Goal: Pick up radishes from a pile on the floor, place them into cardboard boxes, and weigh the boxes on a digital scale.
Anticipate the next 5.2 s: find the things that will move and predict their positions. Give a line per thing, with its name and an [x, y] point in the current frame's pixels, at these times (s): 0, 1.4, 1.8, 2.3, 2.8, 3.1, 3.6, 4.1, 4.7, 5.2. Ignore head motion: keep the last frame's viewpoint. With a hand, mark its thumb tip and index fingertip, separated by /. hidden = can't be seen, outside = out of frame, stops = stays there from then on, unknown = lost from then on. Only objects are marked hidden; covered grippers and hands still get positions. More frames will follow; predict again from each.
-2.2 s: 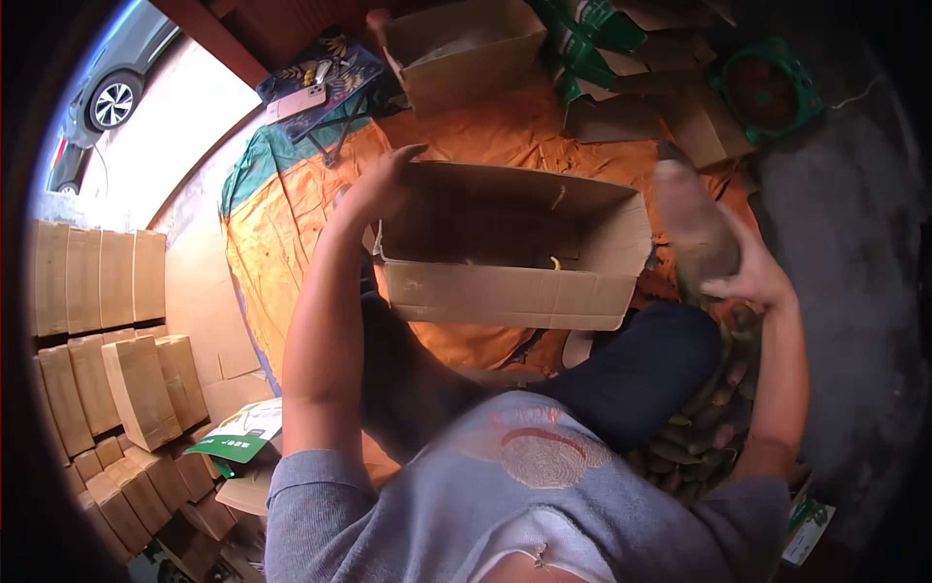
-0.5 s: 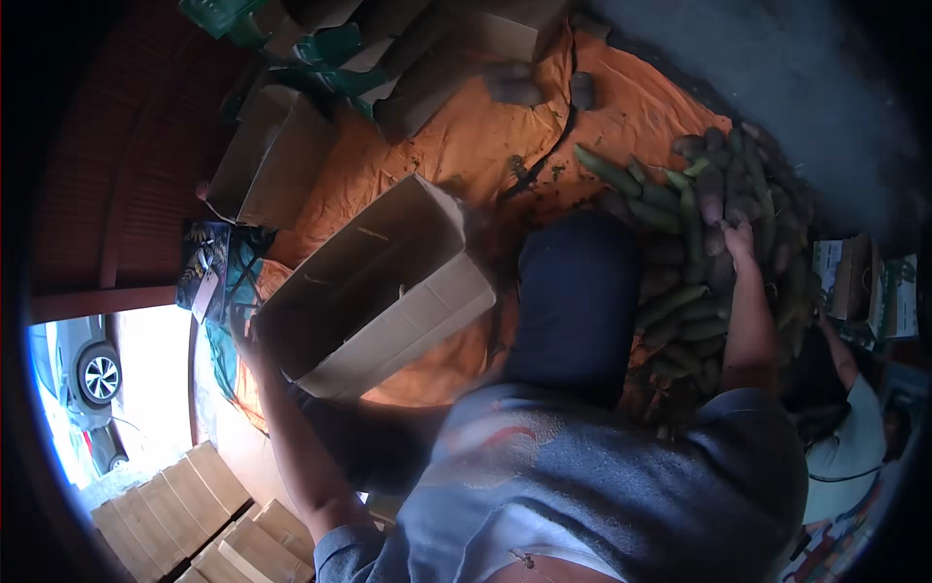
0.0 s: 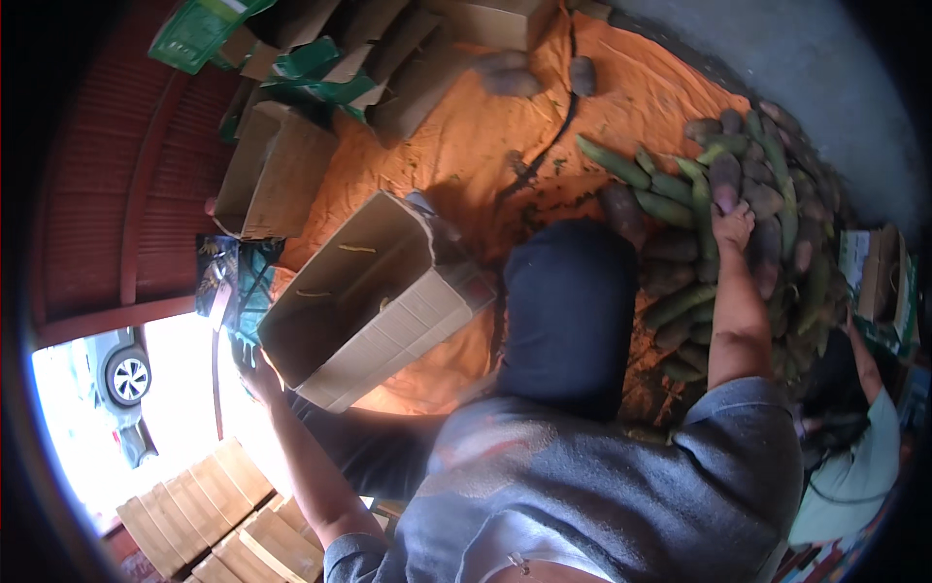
thick muddy purple radish: [725, 181] [334, 79] [364, 287] [373, 278] [381, 272] [387, 273] [413, 264] stops
long dark purple radish: hidden hidden hidden hidden hidden hidden hidden [768, 242] [738, 227] [745, 167]
left hand: [254, 346]/[234, 334] [278, 309]/[280, 299] [275, 311]/[280, 301] [273, 317]/[279, 302] [267, 320]/[272, 308] [271, 321]/[276, 309] [269, 310]/[265, 291] [296, 327]/[296, 309] [301, 345]/[289, 321] [327, 321]/[331, 307]
right hand: [715, 203]/[745, 202] [368, 228]/[361, 115] [370, 288]/[349, 263] [401, 284]/[394, 271] [400, 288]/[371, 246] [399, 293]/[387, 255] [333, 196]/[312, 172] [742, 253]/[746, 244] [727, 231]/[738, 239] [760, 219]/[735, 190]

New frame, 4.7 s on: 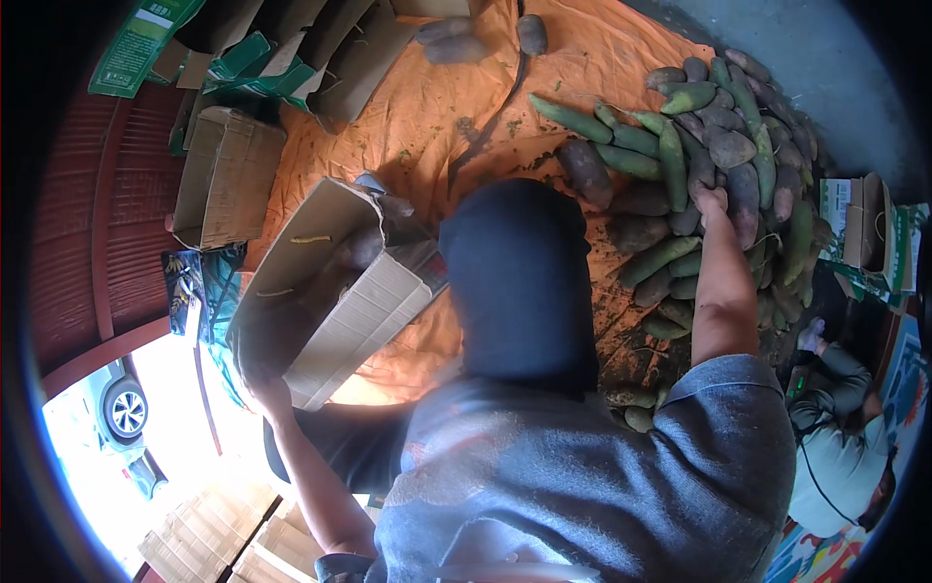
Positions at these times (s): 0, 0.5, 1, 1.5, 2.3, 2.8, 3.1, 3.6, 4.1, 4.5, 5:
open cardboard box with yellow handles: [329, 291] [329, 291] [321, 304] [316, 293] [322, 294] [322, 294] [322, 294] [322, 294] [312, 293] [310, 295] [319, 295]
long dark purple radish: [700, 171] [700, 105] [317, 266] [336, 287] [355, 259] stops
pale green radish: [673, 163] [673, 163] [673, 163] [673, 163] [673, 163] [486, 124] [499, 135] [567, 30] [312, 254] [346, 296] [351, 286]
left hand: [259, 360]/[243, 338] [276, 332]/[278, 315] [315, 361]/[303, 344] [312, 361]/[308, 344] [269, 341]/[259, 318] [266, 342]/[251, 321] [271, 342]/[233, 327] [295, 341]/[291, 329] [319, 359]/[308, 348] [324, 352]/[308, 347] [274, 336]/[263, 330]
right hand: [689, 176]/[702, 183] [724, 157]/[691, 128] [289, 308]/[265, 275] [281, 316]/[271, 318] [557, 198]/[555, 193] [464, 134]/[499, 119] [485, 138]/[495, 138] [568, 44]/[527, 46] [298, 290]/[260, 260] [334, 306]/[318, 285] [542, 74]/[541, 55]

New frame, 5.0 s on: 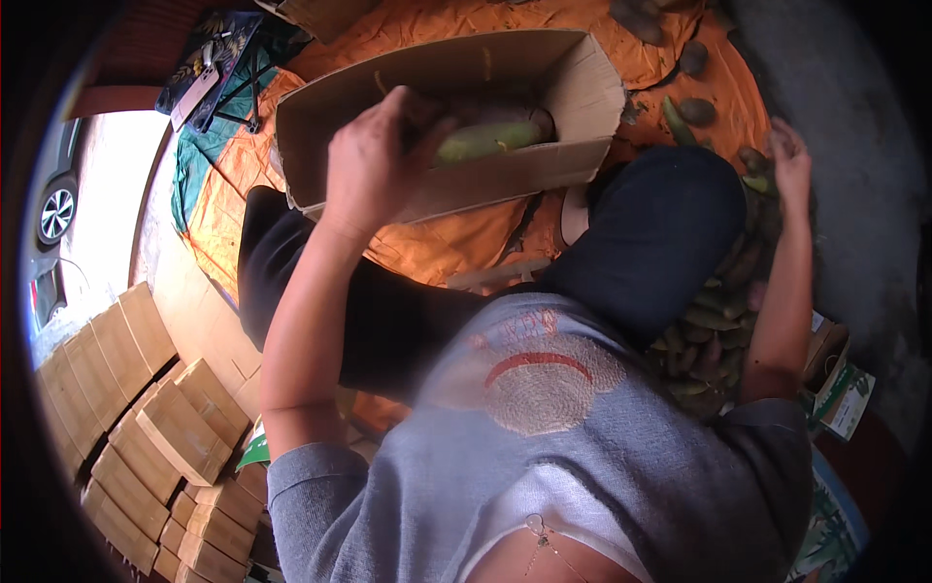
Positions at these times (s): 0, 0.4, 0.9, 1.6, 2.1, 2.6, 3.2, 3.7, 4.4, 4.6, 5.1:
long green radish: hidden hidden hidden hidden hidden hidden [626, 64] [450, 113] stops
left hand: [441, 124]/[424, 107] [380, 141]/[356, 115] [393, 126]/[381, 123] [410, 131]/[379, 114] [390, 123]/[391, 134] [326, 97]/[322, 111] [267, 131]/[252, 121] [294, 137]/[299, 124] [371, 144]/[354, 112] [385, 144]/[355, 110] [397, 147]/[340, 103]
right hand: [773, 130]/[774, 118] [651, 261]/[639, 256] [697, 263]/[700, 258] [692, 288]/[697, 268] [691, 279]/[693, 265] [719, 286]/[739, 260] [664, 97]/[665, 31] [506, 88]/[476, 37] [648, 314]/[648, 308] [632, 310]/[635, 308] [711, 276]/[732, 270]

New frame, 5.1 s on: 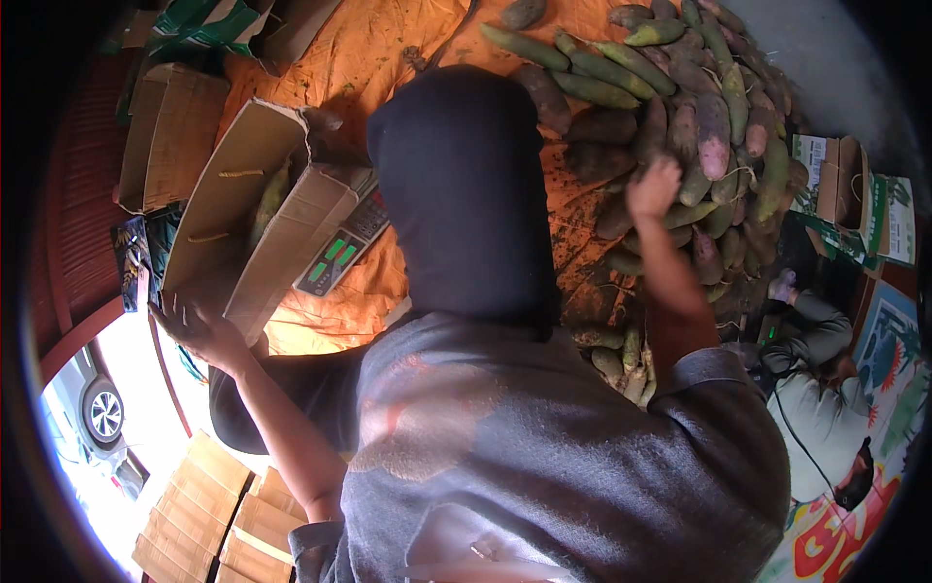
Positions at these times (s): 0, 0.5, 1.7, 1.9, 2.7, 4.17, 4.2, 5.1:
muddy pink-tipped radish: hidden hidden [667, 21] outside [278, 193] [277, 172] stops
left hand: [192, 299]/[154, 302] [192, 310]/[156, 314] [151, 297]/[127, 287] [148, 267]/[130, 252] [171, 266]/[170, 247] [144, 311]/[143, 303] [146, 313]/[145, 307] [127, 318]/[127, 309]
right hand: [641, 173]/[662, 151] [697, 150]/[724, 130] [690, 52]/[655, 18] outside [281, 194]/[260, 182] [617, 31]/[608, 23] [616, 53]/[612, 46] [624, 96]/[647, 101]

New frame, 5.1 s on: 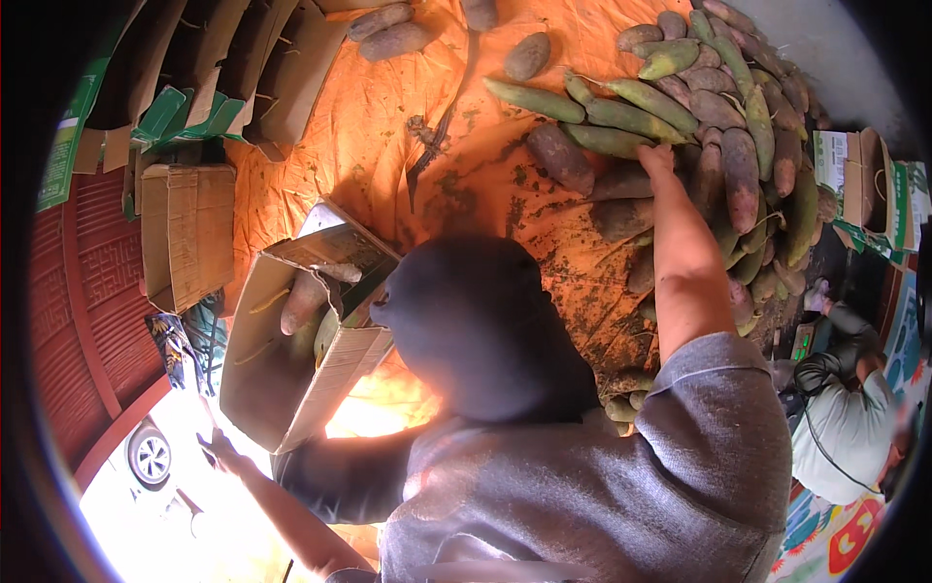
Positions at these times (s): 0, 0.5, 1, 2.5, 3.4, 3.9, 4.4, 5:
slender green radish: [609, 141] [597, 170] [582, 266] hidden hidden hidden hidden hidden
left hand: [200, 432]/[198, 422] [218, 406]/[205, 404] [227, 412]/[216, 414] [203, 426]/[194, 413] [231, 408]/[225, 388] [230, 406]/[217, 390] [262, 480]/[243, 468] [308, 507]/[283, 504]
right hand: [638, 143]/[662, 141] [588, 208]/[611, 203] [592, 308]/[602, 302] [631, 266]/[635, 248] [266, 402]/[239, 379] [211, 377]/[214, 377] [259, 502]/[272, 491] [291, 519]/[281, 519]

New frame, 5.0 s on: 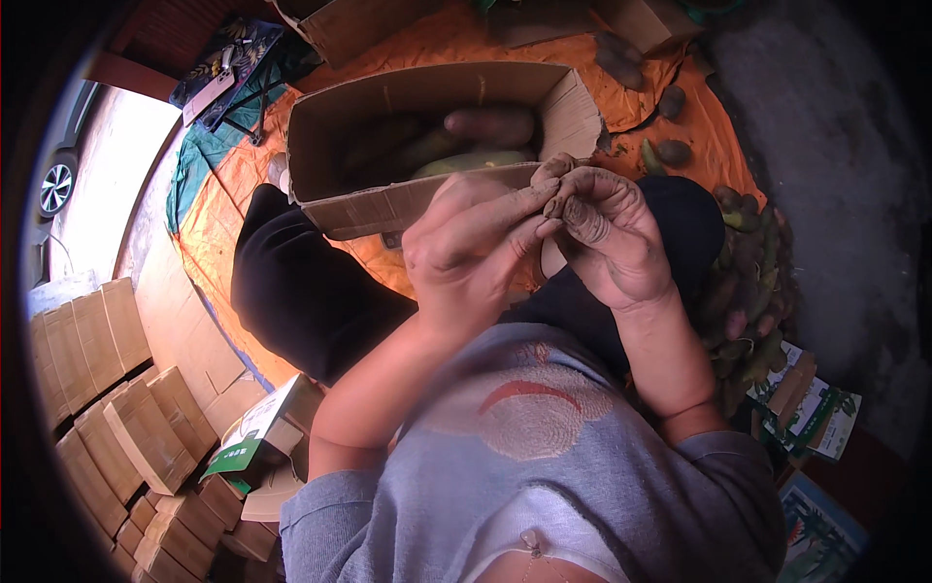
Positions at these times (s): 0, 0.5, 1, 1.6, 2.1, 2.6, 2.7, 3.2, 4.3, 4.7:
left hand: [547, 230]/[541, 189] [524, 243]/[515, 215] [483, 239]/[490, 191] [466, 218]/[479, 190] [451, 211]/[471, 203] [439, 250]/[449, 237] [438, 249]/[449, 237] [437, 250]/[456, 242] [471, 250]/[493, 232] [474, 246]/[490, 234]
right hand: [574, 210]/[560, 195] [547, 231]/[528, 215] [511, 238]/[481, 207] [499, 251]/[483, 214] [492, 258]/[475, 221] [476, 279]/[455, 247] [474, 279]/[453, 249] [473, 278]/[448, 247] [498, 257]/[488, 244] [507, 253]/[491, 239]

